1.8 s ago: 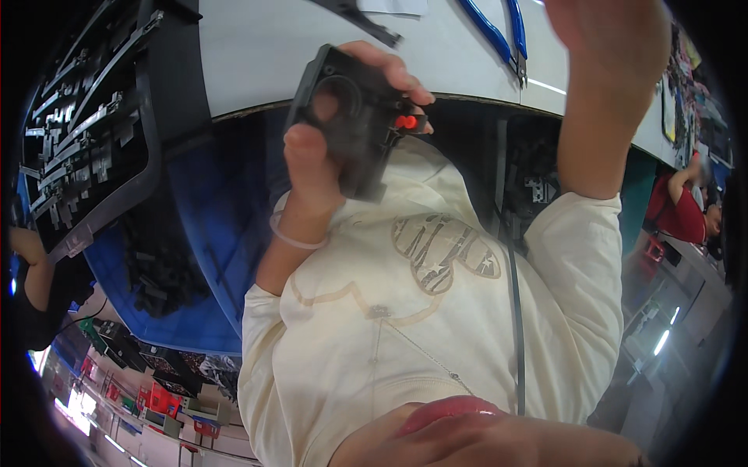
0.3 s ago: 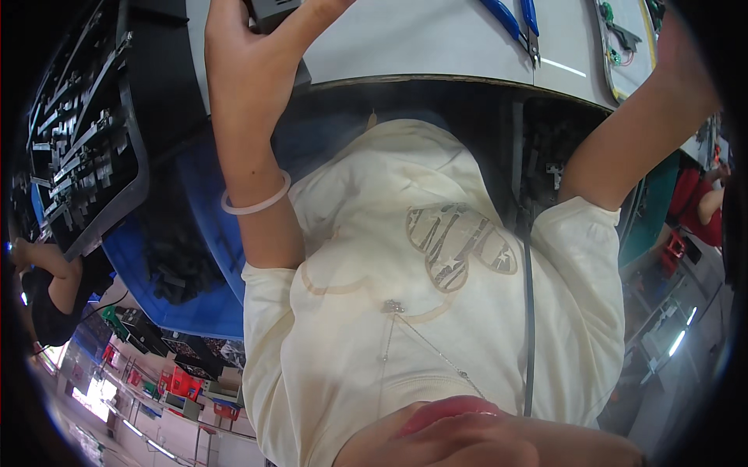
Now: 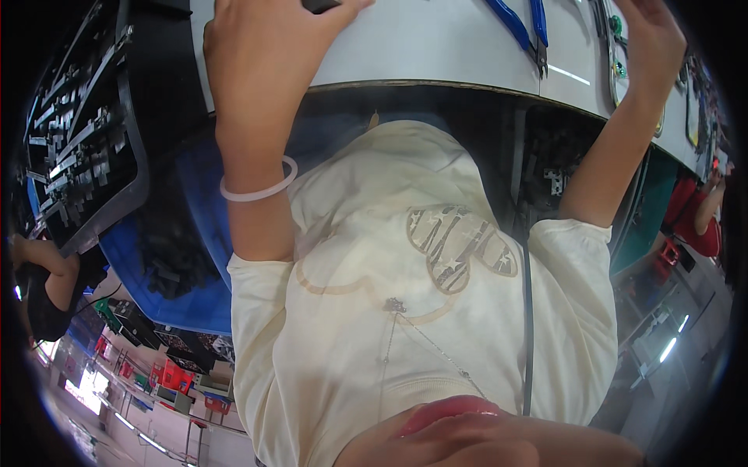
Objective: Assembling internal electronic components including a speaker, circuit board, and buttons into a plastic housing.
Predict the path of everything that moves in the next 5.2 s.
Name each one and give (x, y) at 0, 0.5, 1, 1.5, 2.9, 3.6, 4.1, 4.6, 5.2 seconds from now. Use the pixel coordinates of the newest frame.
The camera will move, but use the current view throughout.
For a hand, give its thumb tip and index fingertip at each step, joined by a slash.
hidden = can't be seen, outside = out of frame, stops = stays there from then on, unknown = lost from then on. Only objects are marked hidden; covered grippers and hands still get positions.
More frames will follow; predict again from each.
black plastic housing: (320, 5) (230, 124) (248, 148) (263, 154) (307, 151) (312, 147) (309, 126) (363, 87) (329, 104)
small red button: hidden (261, 7) hidden hidden (333, 73) (344, 76) (355, 76) (429, 91) (398, 67)
long gray plastic bracket with wires: hidden (592, 26) (592, 26) (592, 26) (592, 26) (592, 26) (578, 18) (441, 40) (243, 149)
round green speaker: hidden outside outside outside outside outside (623, 15) hidden hidden
left hand: (333, 1)/outside (231, 170)/(189, 47) (191, 246)/(234, 71) (273, 231)/(205, 86) (375, 259)/(246, 103) (370, 242)/(270, 76) (351, 217)/(277, 50) (312, 116)/(399, 4) (214, 262)/outside

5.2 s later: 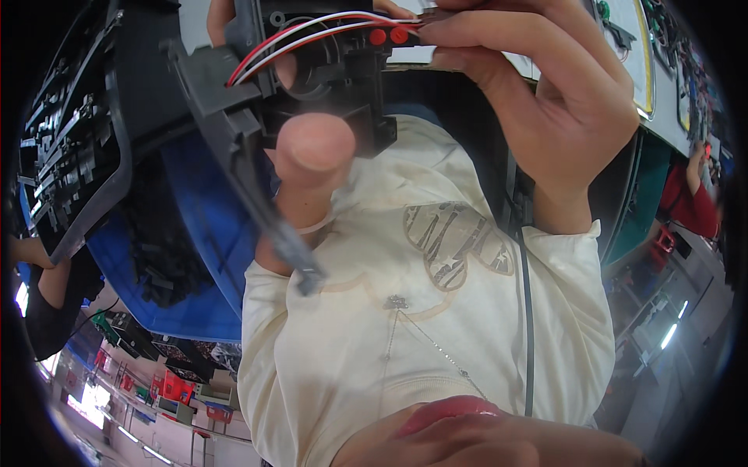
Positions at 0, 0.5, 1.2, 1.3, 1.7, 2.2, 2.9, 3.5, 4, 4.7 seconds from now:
black plastic housing: (325, 70) (333, 90) (333, 95) (334, 91) (308, 112) (327, 123) (330, 128) (334, 107) (329, 112) (332, 105)
long gray plastic bracket with wires: (231, 134) (269, 181) (269, 187) (269, 177) (250, 203) (264, 223) (258, 214) (247, 178) (235, 177) (241, 161)
small brown circuit board: (432, 18) (411, 40) (404, 48) (400, 48) (389, 49) (413, 72) (410, 71) (415, 70) (408, 77) (417, 73)
round green speaker: hidden (240, 11) (251, 22) (256, 19) (249, 34) (271, 87) (268, 72) (279, 31) (250, 33) (243, 32)
left hand: (191, 243)/outside (218, 253)/outside (222, 262)/outside (231, 263)/outside (189, 51)/outside (279, 300)/(176, 47) (258, 295)/(183, 34) (209, 272)/outside (200, 139)/outside (283, 113)/outside
right hand: (424, 40)/(439, 13) (412, 62)/(437, 28) (392, 74)/(418, 31) (396, 72)/(421, 31) (391, 70)/(430, 20) (424, 72)/outside (458, 80)/(434, 9) (408, 93)/(431, 31) (404, 103)/(429, 83) (425, 109)/(492, 113)

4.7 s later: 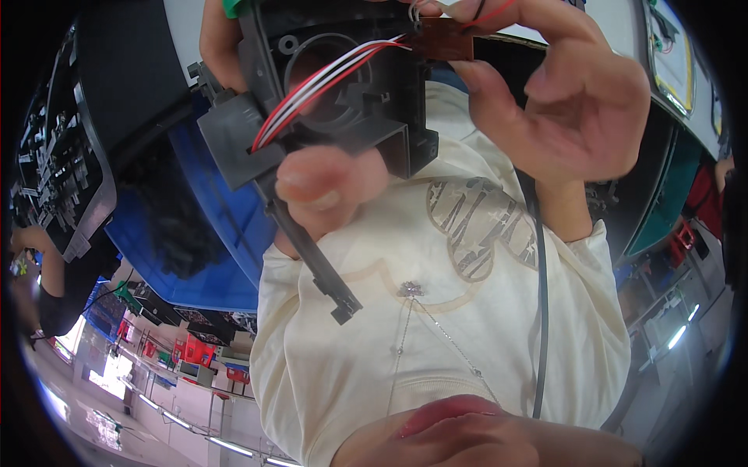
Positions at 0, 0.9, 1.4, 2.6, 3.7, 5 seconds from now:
black plastic housing: (333, 84) (329, 93) (347, 92) (345, 97) (325, 89) (453, 14)
long gray plastic bracket with wires: (243, 146) (255, 189) (269, 181) (269, 176) (246, 156) (375, 81)
small brown circuit board: (442, 40) (452, 42) (458, 46) (445, 46) (406, 32) hidden
round green speaker: (231, 6) (213, 19) (238, 11) (294, 0) (244, 11) hidden
left hand: (267, 103)/outside (276, 106)/outside (286, 105)/outside (266, 117)/outside (260, 138)/outside (434, 138)/(366, 10)
right hand: (452, 84)/(536, 95) (475, 94)/(540, 102) (476, 90)/(541, 113) (457, 91)/(516, 72) (413, 28)/outside outside

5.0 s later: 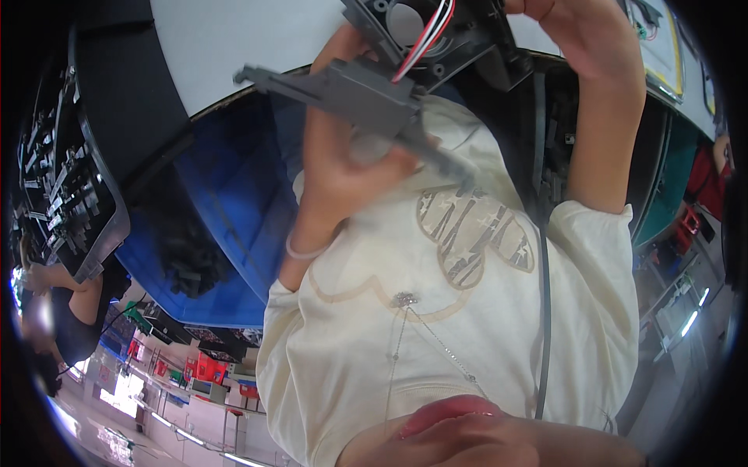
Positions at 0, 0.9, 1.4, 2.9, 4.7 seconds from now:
black plastic housing: (432, 33) outside outside (437, 38) (398, 20)
long gray plastic bracket with wires: (365, 103) (442, 55) (460, 62) (524, 71) (422, 105)
left hand: (421, 154)/(350, 37) outside outside outside outside
right hand: outside (538, 65)/(535, 47) (463, 74)/(424, 81) (496, 69)/(523, 53) (418, 103)/(441, 95)

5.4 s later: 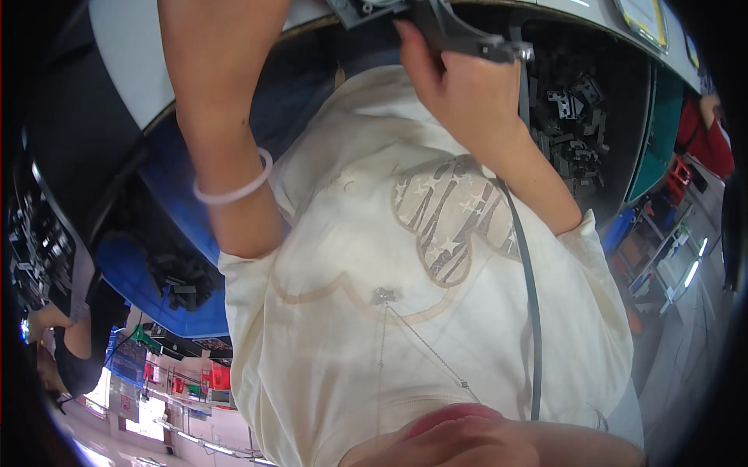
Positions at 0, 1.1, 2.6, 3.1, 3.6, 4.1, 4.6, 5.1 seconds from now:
black plastic housing: (365, 8) outside outside outside outside outside outside outside
right hand: (402, 35)/(408, 20) outside outside outside outside outside outside outside

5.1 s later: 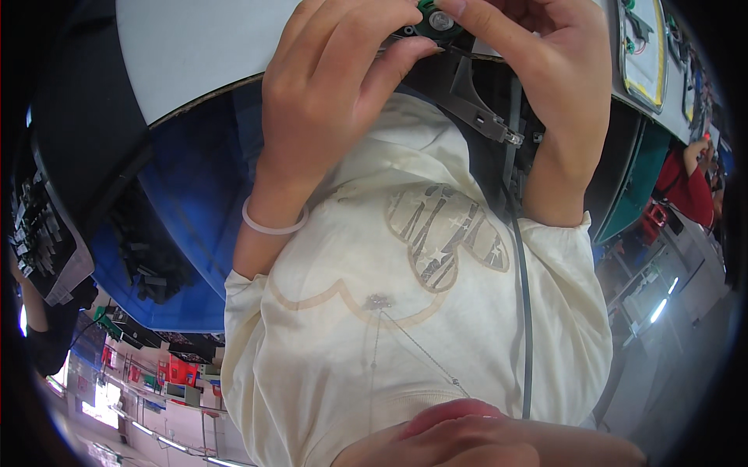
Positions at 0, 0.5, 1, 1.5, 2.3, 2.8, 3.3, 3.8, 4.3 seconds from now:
black plastic housing: (425, 28) (424, 32) (452, 28) (448, 27) (420, 18) (410, 17) (411, 16) (416, 17) (448, 25)
round green speaker: (438, 20) (433, 21) (440, 22) (434, 24) (416, 14) (415, 14) (413, 13) (416, 14) hidden
left hand: (418, 40)/(398, 8) (412, 34)/(392, 4) (399, 35)/(398, 9) (390, 38)/(396, 16) (394, 36)/(413, 16) (365, 38)/(391, 23) (400, 52)/(425, 32) stops
right hand: outside/(462, 1) (440, 2)/outside outside outside outside outside outside (474, 18)/outside (498, 39)/outside

